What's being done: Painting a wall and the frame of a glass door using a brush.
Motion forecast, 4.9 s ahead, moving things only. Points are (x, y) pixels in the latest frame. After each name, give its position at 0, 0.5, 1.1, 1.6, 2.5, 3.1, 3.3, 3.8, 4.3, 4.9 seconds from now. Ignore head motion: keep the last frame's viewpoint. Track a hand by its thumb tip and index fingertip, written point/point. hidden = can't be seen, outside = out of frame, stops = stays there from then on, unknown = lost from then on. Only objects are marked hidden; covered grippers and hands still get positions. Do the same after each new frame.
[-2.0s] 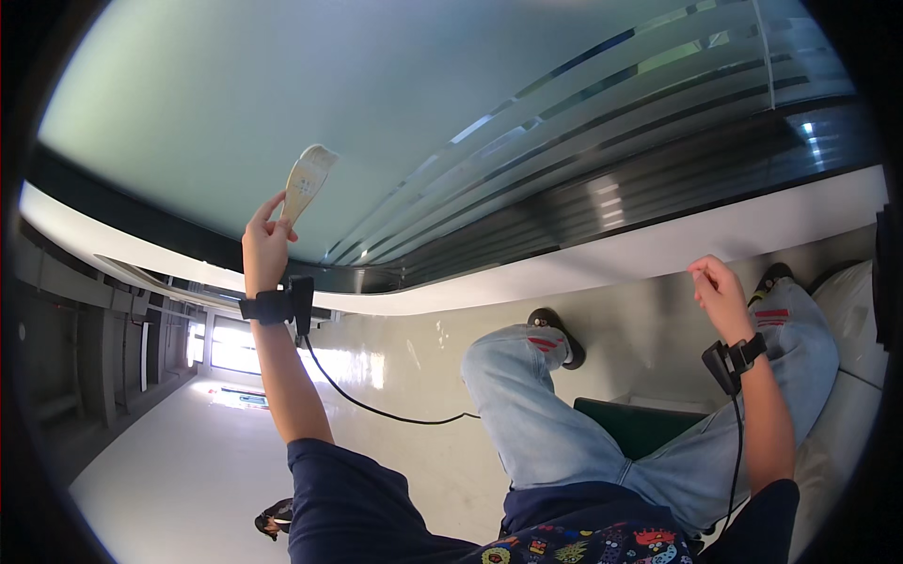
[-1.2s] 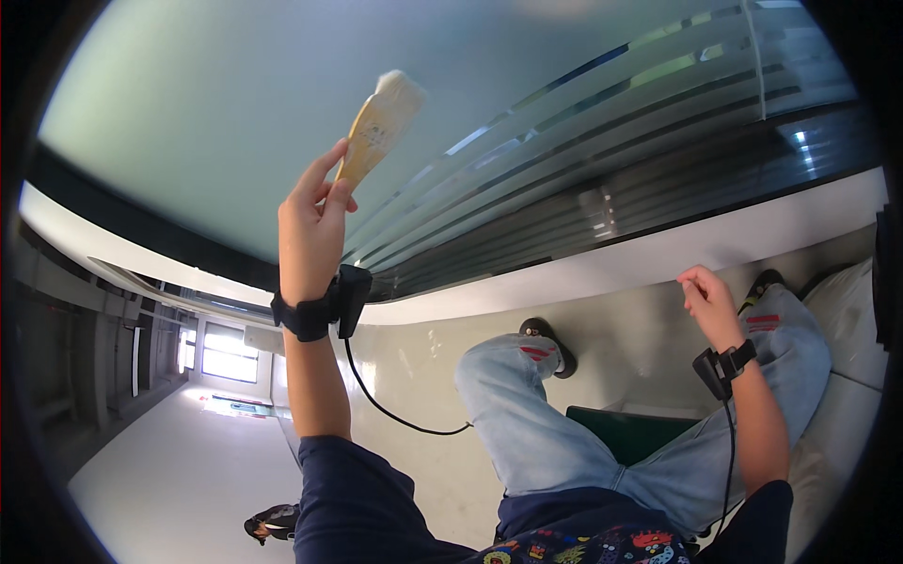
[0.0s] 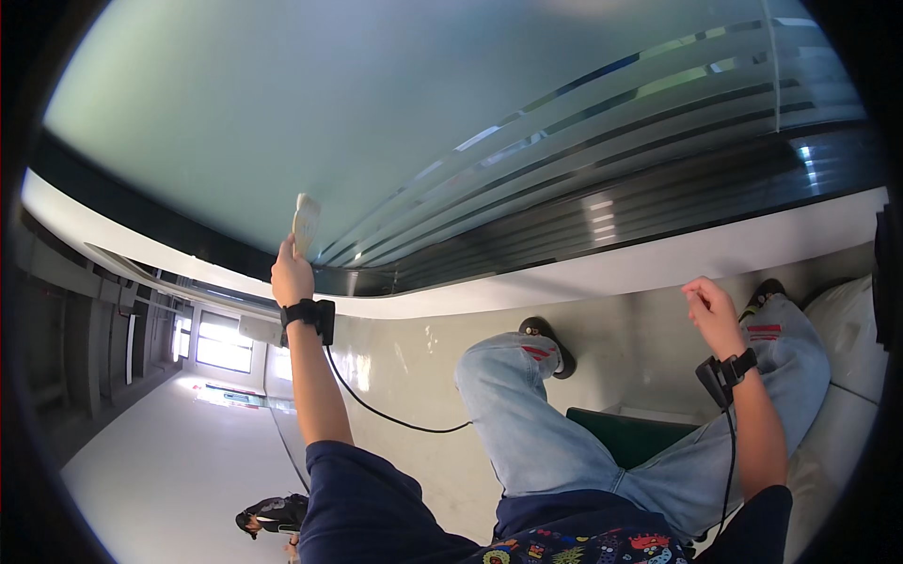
wooden-handled paint brush: (303, 227) (308, 235) (417, 243) (399, 278) (399, 275) (428, 248) (442, 266) (506, 279) (504, 268) (628, 315)
left hand: (295, 250)/(290, 233) (304, 252)/(299, 237) (398, 274)/(397, 248) (387, 295)/(389, 285) (386, 261)/(388, 259) (414, 251)/(416, 241) (447, 273)/(444, 261) (503, 312)/(507, 292) (515, 319)/(514, 297) (619, 372)/(633, 361)

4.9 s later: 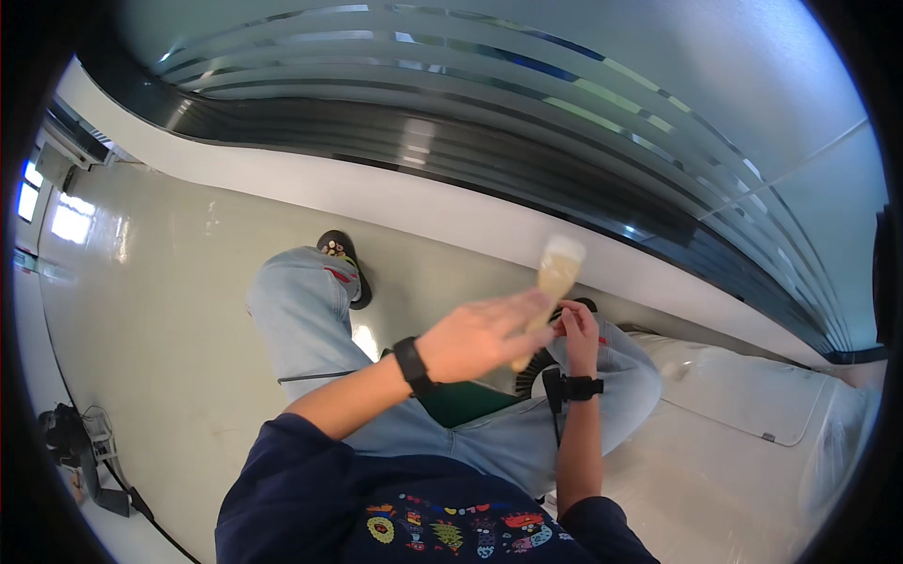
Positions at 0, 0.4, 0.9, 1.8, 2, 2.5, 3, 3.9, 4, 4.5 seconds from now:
wooden-handled paint brush: (553, 283) (498, 176) (498, 292) (554, 295) (551, 292) (587, 307) (530, 286) (627, 297) (594, 290) (509, 262)
left hand: (519, 337)/(548, 331) (488, 228)/(516, 212) (477, 330)/(503, 318) (409, 227)/(429, 215) (414, 179)/(440, 170) (696, 240)/(703, 242) (361, 197)/(370, 193) (380, 191)/(370, 171) (381, 192)/(372, 171) (384, 202)/(391, 189)
right hand: (566, 306)/(560, 302) (560, 322)/(554, 317) (522, 327)/(501, 328) (542, 329)/(544, 322) (546, 324)/(546, 317) (571, 333)/(571, 326) (521, 323)/(531, 306) (615, 323)/(622, 318) (582, 311)/(589, 305) (508, 297)/(514, 284)

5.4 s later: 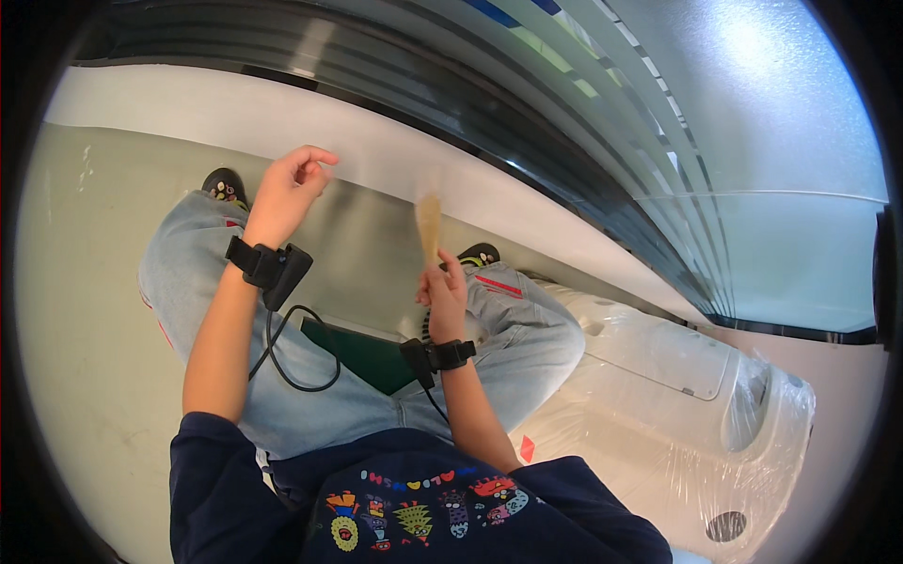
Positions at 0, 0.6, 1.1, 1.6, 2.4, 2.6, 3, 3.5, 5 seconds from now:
wooden-handled paint brush: (429, 228) (517, 245) (561, 260) (493, 235) (498, 239) (519, 256) (468, 246) (448, 240) (345, 183)
left hand: (326, 170)/(334, 160) (335, 165)/(346, 156) (347, 164)/(356, 156) (330, 165)/(342, 155) (323, 168)/(334, 160) (307, 166)/(317, 155) (385, 236)/(397, 218) (443, 270)/(438, 248) (319, 225)/(315, 198)
right hand: (434, 261)/(437, 247) (514, 275)/(515, 263) (554, 282)/(555, 274) (487, 265)/(487, 254) (495, 267)/(497, 258) (511, 277)/(512, 270) (476, 269)/(466, 260) (438, 282)/(444, 254) (436, 279)/(438, 260)

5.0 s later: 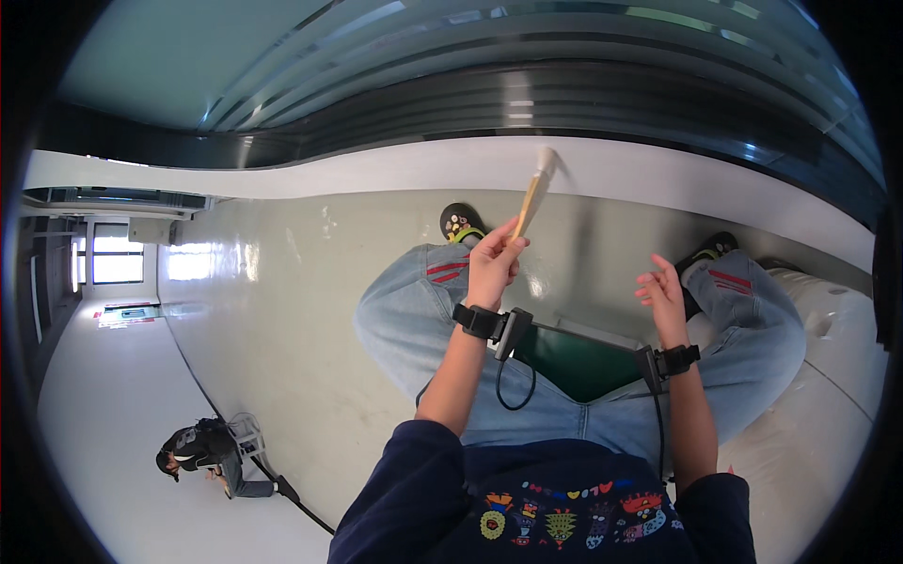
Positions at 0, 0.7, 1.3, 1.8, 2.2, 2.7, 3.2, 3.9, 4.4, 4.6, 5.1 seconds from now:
wooden-handled paint brush: (532, 196) (385, 194) (428, 189) (499, 180) (391, 188) (394, 195) (536, 186) (373, 202) (481, 188) (564, 204) (435, 192)
left hand: (516, 236)/(512, 214) (380, 221)/(377, 210) (422, 220)/(418, 205) (477, 213)/(479, 196) (382, 218)/(379, 205) (395, 214)/(391, 204) (514, 220)/(515, 201) (373, 223)/(371, 216) (487, 223)/(480, 214) (544, 237)/(544, 224) (433, 221)/(430, 212)

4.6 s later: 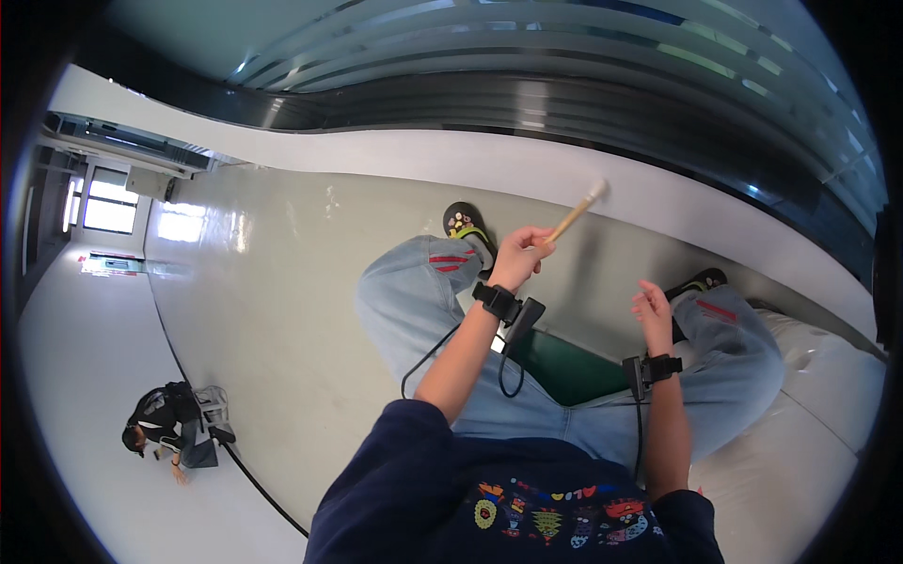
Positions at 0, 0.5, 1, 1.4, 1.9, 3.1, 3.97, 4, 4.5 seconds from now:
wooden-handled paint brush: (574, 214) (454, 183) (445, 175) (538, 203) (397, 180) (389, 173) (395, 173) (405, 176) (366, 167)
left hand: (551, 242)/(552, 230) (447, 211)/(445, 202) (454, 202)/(447, 196) (529, 234)/(526, 223) (402, 204)/(397, 199) (385, 202)/(383, 189) (391, 200)/(393, 191) (396, 201)/(400, 192) (363, 188)/(365, 181)
right hand: (639, 293)/(638, 280) (642, 297)/(640, 286) (654, 296)/(652, 287) (652, 298)/(650, 289) (666, 305)/(663, 295) (649, 297)/(647, 289) (635, 291)/(633, 284) stops

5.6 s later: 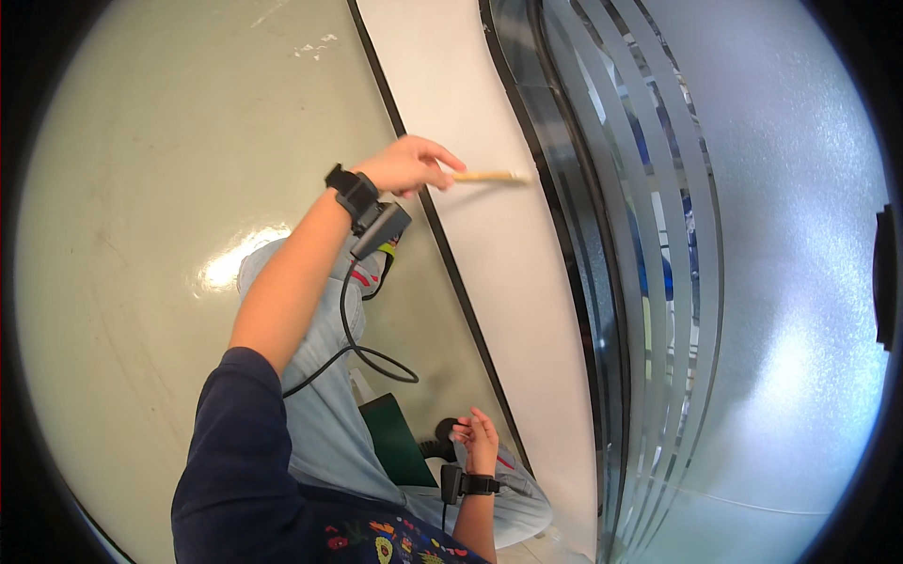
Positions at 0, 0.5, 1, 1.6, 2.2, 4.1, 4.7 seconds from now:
wooden-handled paint brush: (485, 176) (467, 148) (428, 108) (465, 184) (427, 118) (423, 91) (456, 174)
left hand: (448, 182)/(459, 175) (428, 154)/(442, 144) (401, 126)/(413, 117) (428, 179)/(440, 177) (402, 130)/(410, 125) (390, 116)/(398, 108) (419, 169)/(428, 162)

